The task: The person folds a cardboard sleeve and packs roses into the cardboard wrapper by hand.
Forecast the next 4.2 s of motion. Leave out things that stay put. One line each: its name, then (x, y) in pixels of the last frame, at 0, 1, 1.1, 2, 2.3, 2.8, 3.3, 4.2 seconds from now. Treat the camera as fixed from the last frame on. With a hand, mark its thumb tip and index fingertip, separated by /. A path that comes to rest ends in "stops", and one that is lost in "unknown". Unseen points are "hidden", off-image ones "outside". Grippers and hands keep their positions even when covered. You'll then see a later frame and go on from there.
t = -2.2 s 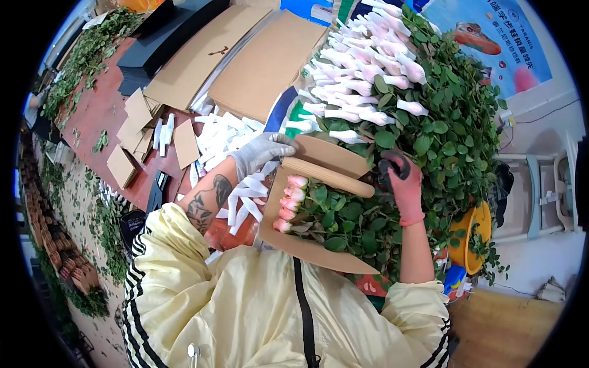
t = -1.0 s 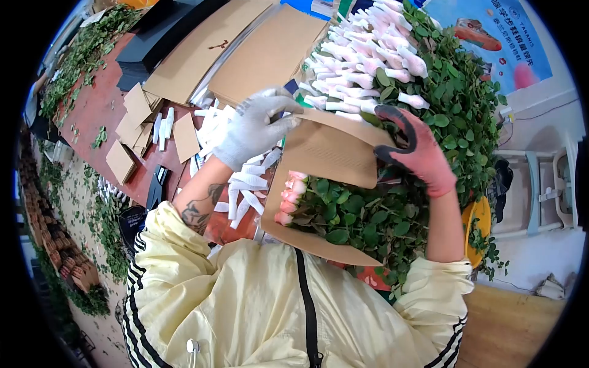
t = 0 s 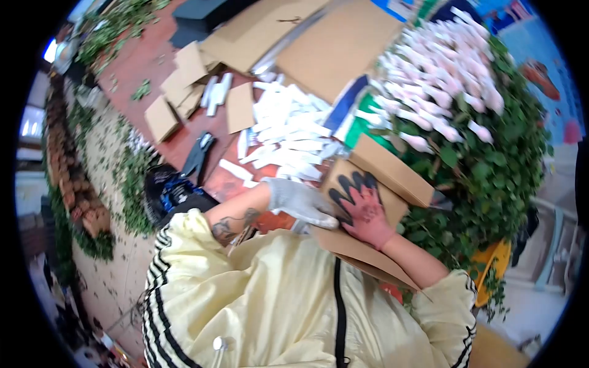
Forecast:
large brown cardboard sleeve: (368, 212) (364, 215) (366, 224) (368, 222) (360, 228) (370, 202) (373, 197) (397, 212)
small cardboard insert: (240, 108) (320, 142) (374, 195) (366, 210) (363, 209) (362, 208) (368, 204) hidden
left hand: (334, 226)/(325, 220) (292, 159)/(301, 159) (332, 198)/(338, 198) (339, 243)/(337, 230) (338, 266)/(338, 236) (338, 245)/(339, 237) (338, 248)/(336, 238) (424, 214)/(439, 198)
right hand: (342, 223)/(336, 195) (334, 223)/(337, 196) (336, 216)/(336, 188) (373, 208)/(370, 211) (369, 205)/(374, 211) (366, 206)/(369, 212) (364, 214)/(377, 204) (544, 120)/(552, 112)

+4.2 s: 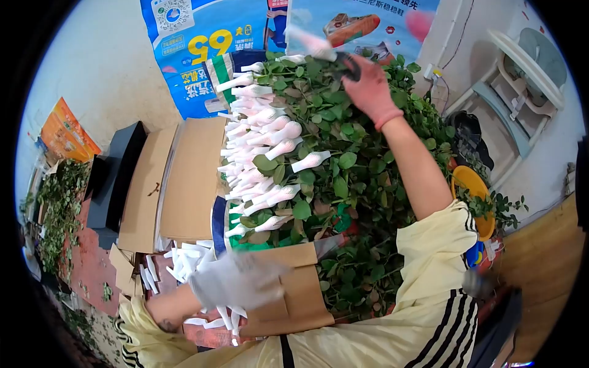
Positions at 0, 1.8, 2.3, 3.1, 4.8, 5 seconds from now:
bunch of pink roses in white nets: (333, 59) (357, 130) (367, 131) (437, 85) (541, 128) (555, 130)
left hand: (276, 292)/(286, 268) (330, 91)/(350, 105) (340, 152)/(338, 156) (291, 140)/(292, 118) (298, 129)/(295, 112) (299, 130)/(296, 112)
right hand: (342, 78)/(343, 59) (358, 136)/(360, 101) (377, 136)/(375, 102) (438, 92)/(442, 75) (560, 136)/(561, 123) unknown

